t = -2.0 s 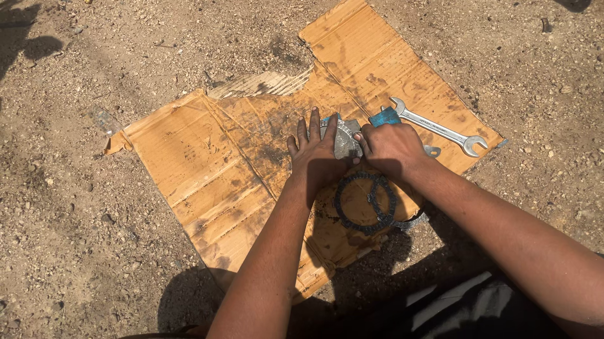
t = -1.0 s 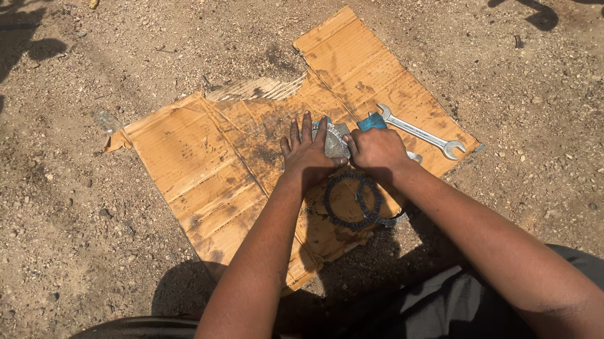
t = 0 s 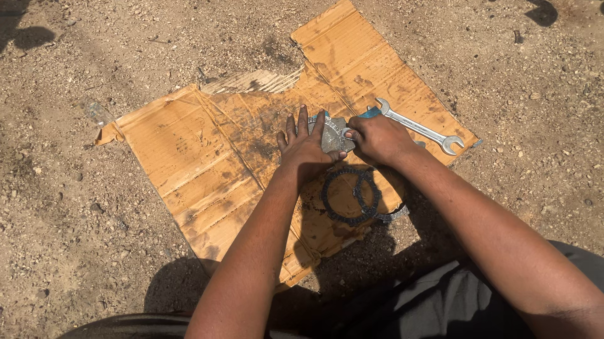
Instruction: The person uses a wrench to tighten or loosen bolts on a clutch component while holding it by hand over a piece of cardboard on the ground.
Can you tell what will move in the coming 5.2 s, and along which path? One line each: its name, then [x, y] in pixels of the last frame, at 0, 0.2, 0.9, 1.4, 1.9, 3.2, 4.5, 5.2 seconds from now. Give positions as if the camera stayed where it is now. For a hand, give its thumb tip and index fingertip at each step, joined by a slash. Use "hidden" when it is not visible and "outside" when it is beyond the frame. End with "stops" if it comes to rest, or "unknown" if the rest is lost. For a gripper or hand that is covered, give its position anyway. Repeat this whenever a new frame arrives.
flat metal saw blade: [382, 139] [379, 141] [379, 145] [380, 140] [380, 132] [387, 138] [388, 124] [383, 131]
silvery clutch plate ring: [318, 143] [318, 143] [322, 141] [321, 141] [323, 139] [320, 139] [328, 133] [324, 135]
right hand: [348, 136]/[354, 133] [342, 134]/[353, 133] [346, 145]/[351, 135] [344, 130]/[355, 128] [339, 130]/[351, 127] [352, 141]/[358, 132] [349, 122]/[362, 123] [349, 124]/[360, 131]

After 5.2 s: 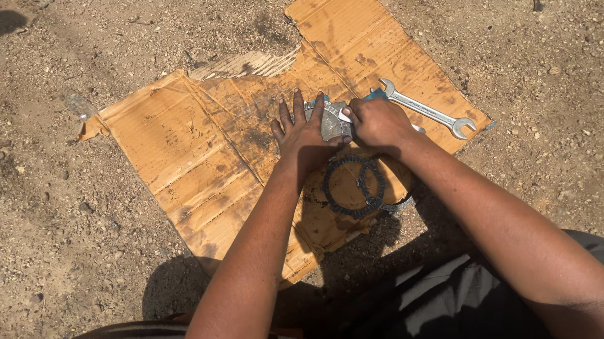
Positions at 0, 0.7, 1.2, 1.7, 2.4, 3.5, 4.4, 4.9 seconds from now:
flat metal saw blade: [381, 122] [378, 118] [386, 123] [389, 116] [384, 114] [389, 113] [402, 119] [409, 133]
right hand: [346, 116]/[358, 123] [343, 114]/[354, 112] [344, 118]/[355, 114] [350, 120]/[357, 115] [350, 137]/[358, 123] [357, 117]/[370, 114] [370, 110]/[384, 117] [412, 101]/[424, 115]

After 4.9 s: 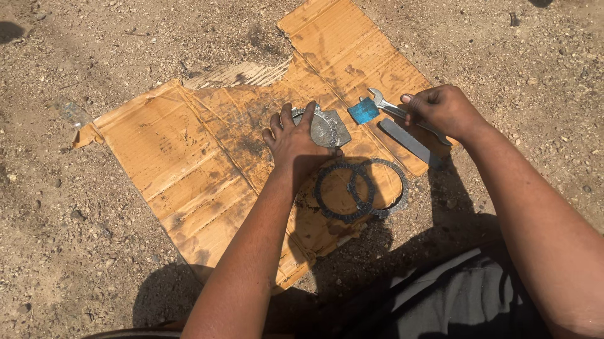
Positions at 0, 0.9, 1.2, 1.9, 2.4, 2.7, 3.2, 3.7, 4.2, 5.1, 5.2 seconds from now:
silver open-ended wrench: [411, 118] [395, 141] [390, 102] [382, 125] [393, 100] [389, 106] [391, 109] [385, 119] [406, 108] [443, 151] [440, 161]
silvery clutch plate ring: [311, 133] [310, 134] [309, 131] [311, 130] [310, 129] [308, 125] [309, 133] [307, 135] [307, 133] [316, 165] [314, 166]
left hand: [342, 160]/[312, 106] [337, 160]/[309, 106] [339, 161]/[310, 104] [342, 159]/[311, 100] [339, 160]/[309, 102] [338, 159]/[308, 101] [336, 160]/[307, 104] [335, 158]/[304, 104] [337, 159]/[293, 98] [323, 194]/[285, 135] [325, 195]/[295, 138]
right hand: [405, 107]/[416, 121] [410, 147]/[410, 144] [380, 115]/[391, 129] [373, 122]/[382, 127] [377, 122]/[386, 132] [370, 133]/[389, 144] [369, 128]/[385, 138] [365, 129]/[380, 143] [391, 112]/[400, 120] [419, 145]/[430, 144] [416, 151]/[427, 150]

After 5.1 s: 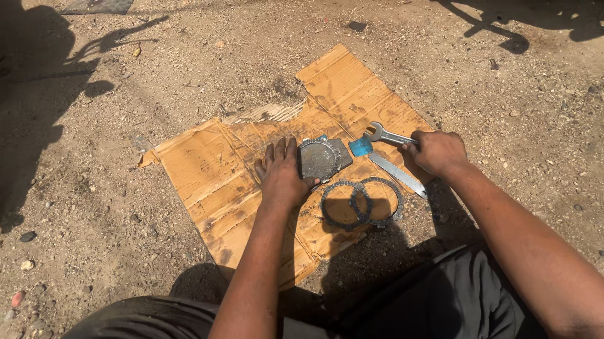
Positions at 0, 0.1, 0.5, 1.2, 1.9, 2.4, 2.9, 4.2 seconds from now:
silver open-ended wrench: [409, 142] [408, 150] [374, 136] [356, 121] [362, 119] [367, 123] [362, 138] [361, 120]
silvery clutch plate ring: [315, 161] [314, 163] [308, 152] [304, 148] [305, 148] [306, 150] [306, 149] [309, 145]
left hand: [320, 185]/[291, 138] [323, 186]/[300, 141] [327, 175]/[295, 135] [326, 170]/[283, 126] [328, 170]/[286, 127] [329, 170]/[289, 126] [329, 166]/[289, 124] [330, 165]/[293, 121]
right hand: [405, 150]/[416, 150] [402, 154]/[414, 155] [374, 143]/[378, 140] [351, 125]/[357, 135] [356, 126]/[368, 132] [358, 127]/[367, 131] [359, 137]/[371, 137] [352, 125]/[357, 128]

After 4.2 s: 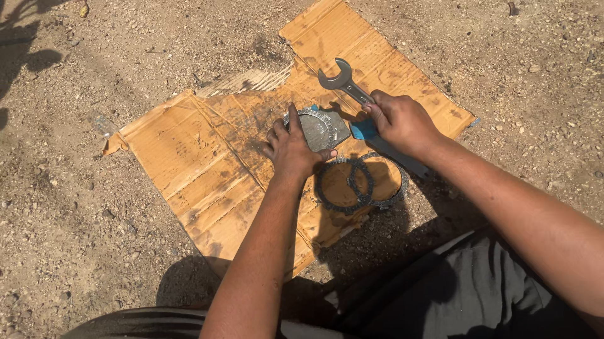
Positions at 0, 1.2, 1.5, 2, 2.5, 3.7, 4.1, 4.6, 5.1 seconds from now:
silver open-ended wrench: [374, 105] [376, 109] [379, 90] [373, 111] [369, 111] [374, 106] [366, 133] [379, 116] [382, 105]
right hand: [364, 112]/[368, 114] [368, 120]/[382, 122] [372, 104]/[380, 111] [369, 116]/[380, 122] [367, 112]/[376, 116] [367, 121]/[374, 126] [363, 126]/[368, 127] [376, 118]/[381, 123] [372, 113]/[380, 123]

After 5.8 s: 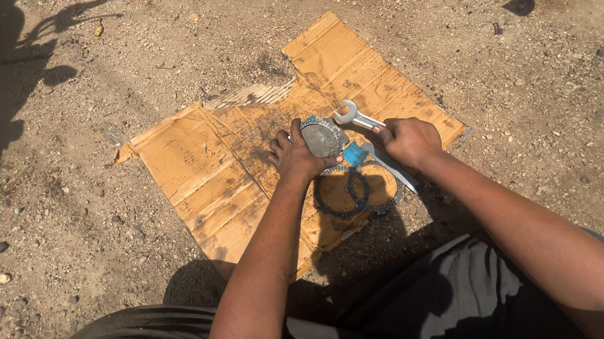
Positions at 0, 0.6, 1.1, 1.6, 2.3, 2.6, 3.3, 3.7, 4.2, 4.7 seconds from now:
silver open-ended wrench: [381, 128] [378, 114] [365, 145] [384, 124] [396, 98] [387, 107] [373, 128] [374, 138] [376, 142] [373, 144]
left hand: [341, 165]/[294, 121] [342, 163]/[294, 121] [342, 164]/[293, 120] [340, 164]/[295, 120] [335, 165]/[290, 125] [338, 161]/[293, 116] [333, 164]/[308, 114] [337, 164]/[309, 117] stops
right hand: [373, 130]/[382, 136] [369, 135]/[380, 138] [366, 134]/[374, 140] [373, 130]/[386, 137] [393, 102]/[401, 117] [378, 109]/[389, 117] [357, 131]/[387, 151] [354, 134]/[382, 151] [353, 137]/[374, 146] [359, 140]/[373, 144]

